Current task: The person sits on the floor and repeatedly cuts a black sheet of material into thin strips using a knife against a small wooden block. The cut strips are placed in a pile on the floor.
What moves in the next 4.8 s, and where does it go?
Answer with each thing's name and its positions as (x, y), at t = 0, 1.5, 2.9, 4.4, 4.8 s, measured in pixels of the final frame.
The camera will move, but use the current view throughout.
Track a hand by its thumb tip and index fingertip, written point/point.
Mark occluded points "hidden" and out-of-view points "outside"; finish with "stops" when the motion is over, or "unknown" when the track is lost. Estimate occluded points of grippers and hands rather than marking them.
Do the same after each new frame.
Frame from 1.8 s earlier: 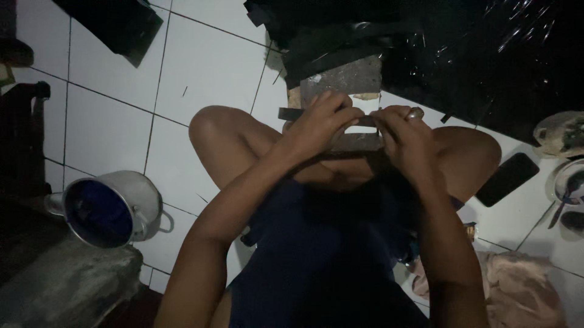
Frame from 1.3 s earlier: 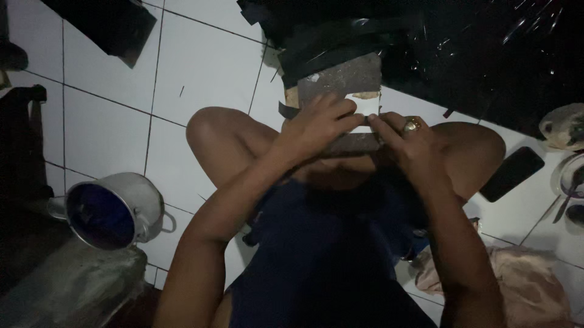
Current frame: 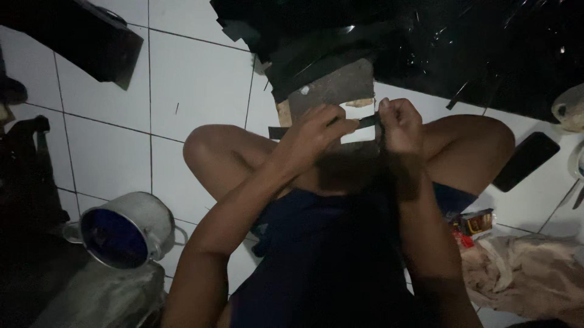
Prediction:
black plastic strip: (333, 128) (363, 124) (352, 145) (297, 132) (296, 132)
left hand: (342, 133)/(356, 125) (352, 132)/(365, 123) (358, 122)/(360, 113) (338, 139)/(348, 132) (334, 140)/(351, 129)
right hand: (384, 101)/(380, 113) (390, 89)/(389, 97) (321, 238)/(330, 223) (379, 138)/(359, 129) (380, 147)/(360, 130)

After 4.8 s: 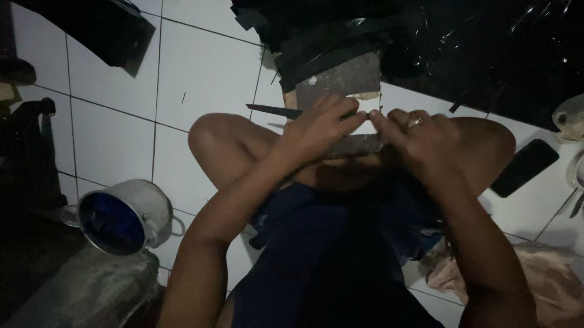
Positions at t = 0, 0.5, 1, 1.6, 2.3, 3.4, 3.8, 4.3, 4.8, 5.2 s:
black plastic strip: (308, 115) (321, 123) (332, 123) (358, 120) (367, 122) (371, 119) (373, 113) (386, 100) (420, 100) (420, 117)
left hand: (346, 124)/(364, 113) (361, 119)/(375, 106) (345, 130)/(359, 119) (349, 129)/(362, 119) (350, 130)/(364, 119) (359, 126)/(369, 120) (366, 126)/(371, 120) (370, 130)/(385, 115) (366, 127)/(383, 113) (376, 109)/(393, 110)
right hand: (393, 133)/(374, 114) (382, 101)/(382, 106) (387, 98)/(385, 109) (389, 92)/(388, 104) (386, 84)/(388, 93) (385, 80)/(385, 87) (390, 82)/(389, 87) (407, 78)/(410, 84) (577, 59)/(565, 62) (480, 167)/(478, 172)

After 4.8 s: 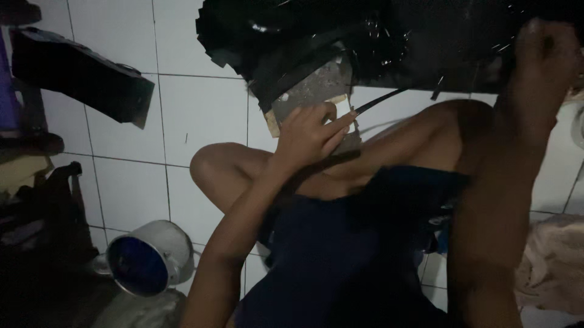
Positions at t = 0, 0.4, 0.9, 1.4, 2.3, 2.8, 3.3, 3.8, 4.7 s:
black plastic strip: (388, 96) (386, 111) (346, 136) (365, 135) (357, 107) (371, 102) (401, 59) hidden hidden
left hand: (342, 130)/(353, 114) (341, 111)/(362, 110) (333, 91)/(337, 83) (356, 113)/(365, 112) (329, 133)/(341, 118) (343, 132)/(354, 114) (334, 125)/(341, 107) (325, 118)/(331, 103) (269, 20)/outside
right hand: (530, 27)/(521, 32) (453, 148)/(454, 154) (361, 217)/(370, 223) (365, 167)/(378, 144) (373, 110)/(356, 113) (368, 95)/(365, 107) (394, 58)/(396, 48) (360, 21)/outside outside

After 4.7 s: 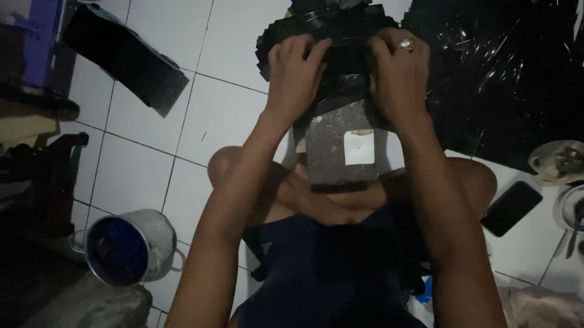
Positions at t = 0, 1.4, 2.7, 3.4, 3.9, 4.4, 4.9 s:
black plastic strip: (347, 46) (332, 160) (334, 166) (357, 167) (366, 167) (369, 167) (370, 161)
left hand: (322, 66)/(326, 41) (352, 165)/(356, 153) (363, 170)/(370, 160) (349, 173)/(360, 164) (353, 172)/(362, 165) (352, 172)/(365, 163) (358, 176)/(369, 165)
right hand: (374, 58)/(369, 41) (369, 161)/(366, 152) (378, 151)/(378, 157) (383, 147)/(381, 156) (382, 140)/(381, 148) (386, 139)/(387, 145) (389, 139)/(390, 142)

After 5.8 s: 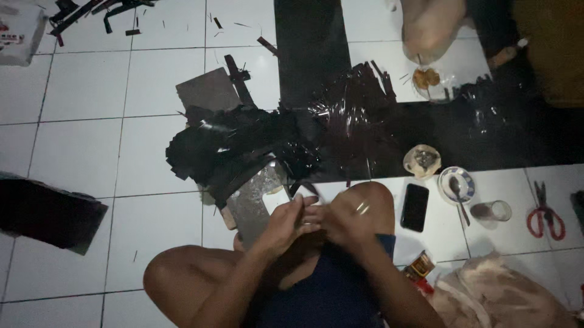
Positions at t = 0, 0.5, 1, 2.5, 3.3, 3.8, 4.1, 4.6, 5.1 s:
black plastic strip: (306, 191) (288, 192) (261, 218) (261, 221) (273, 222) (294, 212) (299, 210) (303, 207) (305, 202)
left hand: (300, 199)/(316, 199) (282, 209)/(287, 204) (269, 222)/(274, 204) (288, 212)/(291, 206) (284, 219)/(289, 209) (282, 222)/(290, 211) (284, 221)/(291, 210) stops
right hand: (323, 221)/(324, 201) (301, 253)/(297, 240) (300, 205)/(297, 198) (308, 195)/(304, 193) (304, 190)/(305, 198) (305, 185)/(309, 192) (307, 185)/(309, 190) (307, 179)/(310, 185) (311, 178)/(314, 184)

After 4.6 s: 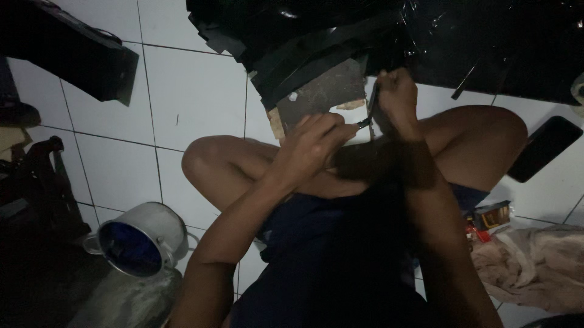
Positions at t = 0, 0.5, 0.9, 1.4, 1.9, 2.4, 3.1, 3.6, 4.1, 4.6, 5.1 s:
black plastic strip: (368, 118) (372, 110) (374, 105) (395, 95) outside hidden hidden hidden hidden hidden hidden
black plastic strip: hidden hidden hidden hidden hidden hidden hidden (300, 8) (316, 136) (306, 136) (305, 138)
left hand: (343, 144)/(354, 128) (343, 146)/(357, 129) (346, 139)/(367, 126) (349, 142)/(364, 126) (346, 141)/(356, 129) (339, 139)/(346, 128) (285, 40)/(275, 5) (284, 41)/(287, 21) (290, 153)/(303, 136) (335, 139)/(338, 120) (335, 143)/(340, 134)
right hand: (383, 73)/(384, 81) (389, 71)/(391, 79) (393, 73)/(390, 80) (493, 44)/(497, 41) outside (407, 58)/(409, 43) (346, 7)/outside (342, 13)/outside (343, 145)/(338, 131) (351, 133)/(348, 121) (368, 137)/(352, 128)

